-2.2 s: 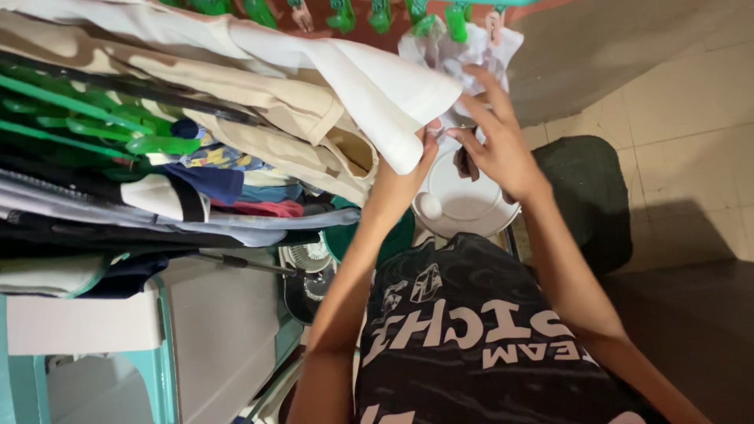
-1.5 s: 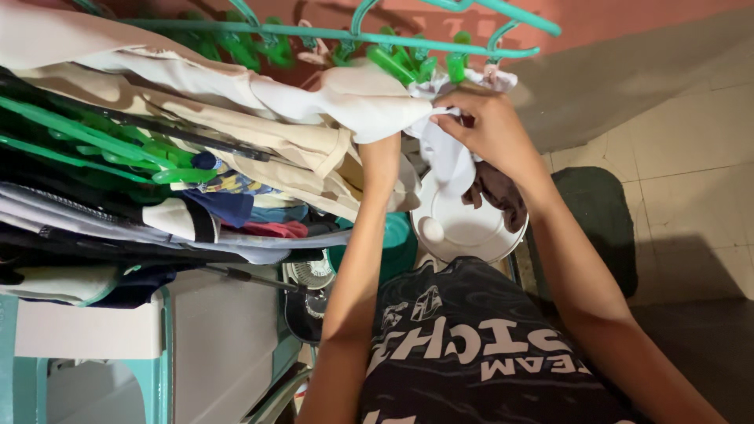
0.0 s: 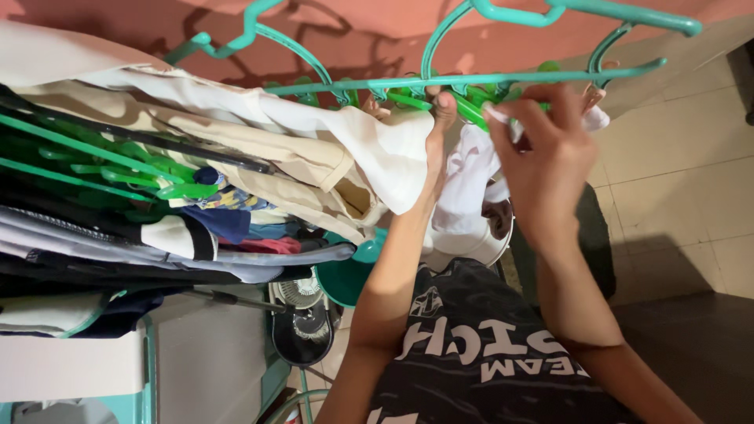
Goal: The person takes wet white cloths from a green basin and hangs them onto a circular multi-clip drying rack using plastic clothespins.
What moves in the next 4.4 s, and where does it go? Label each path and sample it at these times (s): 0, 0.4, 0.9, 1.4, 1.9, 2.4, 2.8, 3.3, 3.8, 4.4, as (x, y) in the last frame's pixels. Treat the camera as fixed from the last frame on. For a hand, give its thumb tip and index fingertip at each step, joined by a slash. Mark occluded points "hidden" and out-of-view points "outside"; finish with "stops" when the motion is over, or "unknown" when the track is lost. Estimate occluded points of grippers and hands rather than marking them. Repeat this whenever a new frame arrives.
white cloth: (464, 177) (428, 131) stops
teal clip hanger with pegs: (436, 82) (258, 57) (258, 57) (258, 57) (258, 57) (258, 57) hidden hidden hidden hidden
left hand: (451, 97)/(441, 87) (477, 167)/(448, 124) (345, 146)/(328, 101) (301, 135)/(283, 98) (366, 174)/(333, 158) (434, 231)/(414, 204) (477, 346)/(495, 333) outside outside (485, 418)/(487, 413)
right hand: (489, 114)/(501, 113) (473, 77)/(495, 48) (343, 156)/(330, 96) (296, 138)/(304, 89) (356, 179)/(344, 142) (431, 232)/(424, 203) (468, 349)/(482, 335) outside outside outside

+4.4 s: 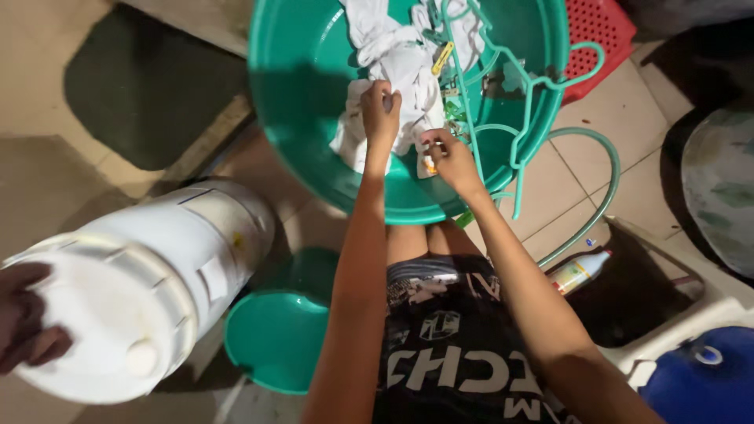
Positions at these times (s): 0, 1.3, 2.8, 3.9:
white cloth: (406, 92) outside outside outside
left hand: (399, 91)/(391, 92) outside outside (213, 402)/(222, 363)

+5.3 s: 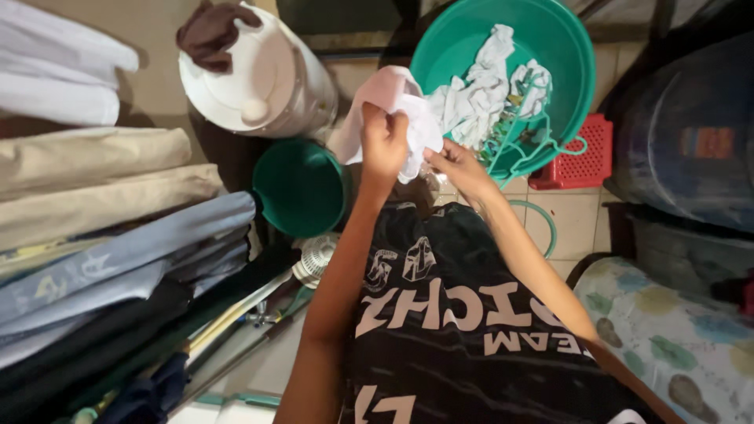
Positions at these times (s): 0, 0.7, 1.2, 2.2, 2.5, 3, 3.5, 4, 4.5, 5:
white cloth: (395, 118) (309, 135) (240, 112) (7, 38) outside outside (28, 60) outside outside outside
left hand: (401, 113)/(395, 101) (283, 151)/(278, 142) (214, 161)/(216, 158) outside outside outside outside outside (25, 142)/(26, 145) outside
right hand: (432, 153)/(424, 151) (332, 103)/(326, 99) (243, 49)/(234, 33) outside outside outside outside outside outside outside

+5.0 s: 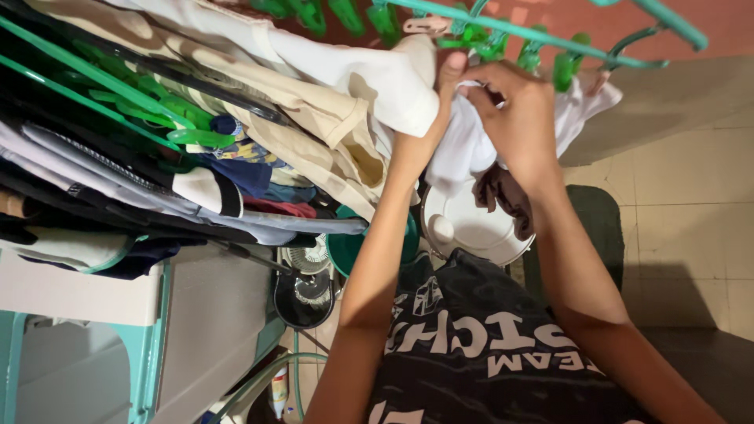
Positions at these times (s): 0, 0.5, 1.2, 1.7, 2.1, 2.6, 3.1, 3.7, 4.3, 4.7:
white cloth: (462, 141) (467, 140) (464, 147) (464, 161) (481, 149) (450, 59) (452, 136) (483, 116) (536, 123) (506, 132)
teal clip hanger with pegs: (471, 21) (433, 37) (429, 62) (419, 61) (419, 61) (419, 61) (419, 61) outside outside hidden
pink clothespin: (426, 25) (406, 50) (406, 57) (422, 63) (422, 63) (422, 63) (422, 63) (451, 38) (525, 49) (516, 56)
left hand: (460, 59)/(455, 59) (417, 45)/(431, 46) (402, 54)/(411, 38) (419, 93)/(424, 81) (421, 107)/(426, 101) (408, 131)/(411, 126) (393, 122)/(397, 118) (443, 62)/(447, 58) (504, 55)/(512, 48) (486, 54)/(482, 55)
right hand: (463, 89)/(467, 75) (480, 88)/(486, 79) (478, 109)/(486, 102) (475, 105)/(480, 88) (494, 100)/(498, 88) (457, 122)/(450, 93) (439, 99)/(443, 81) (496, 68)/(502, 59) (571, 78)/(573, 71) (541, 83)/(548, 81)

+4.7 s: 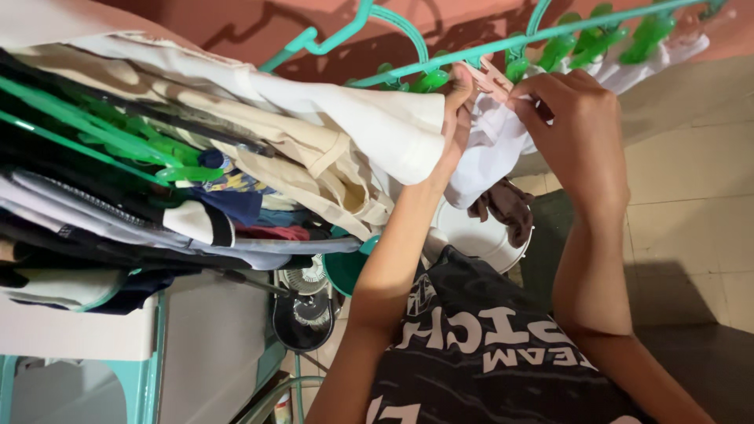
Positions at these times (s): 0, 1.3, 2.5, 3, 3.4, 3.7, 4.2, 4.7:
white cloth: (489, 147) (469, 164) (404, 126) stops
teal clip hanger with pegs: (495, 49) (416, 66) hidden hidden hidden hidden hidden hidden
pink clothespin: (488, 80) (460, 97) hidden hidden hidden hidden hidden hidden
left hand: (462, 76)/(459, 77) (458, 97)/(451, 128) (449, 366)/(483, 354) outside outside outside outside outside
right hand: (516, 102)/(522, 99) (485, 106)/(490, 94) (452, 377)/(464, 362) outside outside outside outside outside

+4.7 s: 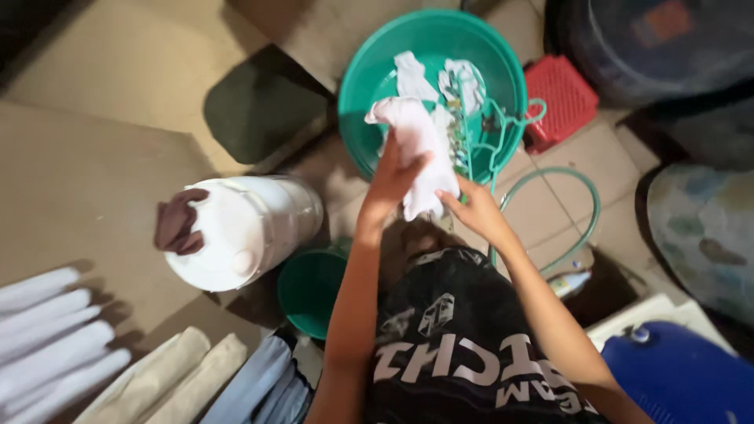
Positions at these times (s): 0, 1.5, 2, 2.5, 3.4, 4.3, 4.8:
white cloth: (418, 153) (372, 267) (314, 265) (327, 282) (310, 317) (318, 278) (367, 210)
left hand: (421, 156)/(404, 127) (320, 258)/(321, 256) (224, 280)/(215, 266) (345, 315)/(317, 305) (322, 290)/(304, 278) (279, 295)/(283, 274) (315, 220)/(309, 209)
right hand: (439, 199)/(440, 177) (437, 225)/(419, 225) (369, 276)/(354, 268) (342, 261)/(333, 254) (325, 296)/(310, 278) (348, 231)/(327, 233) (382, 180)/(375, 164)

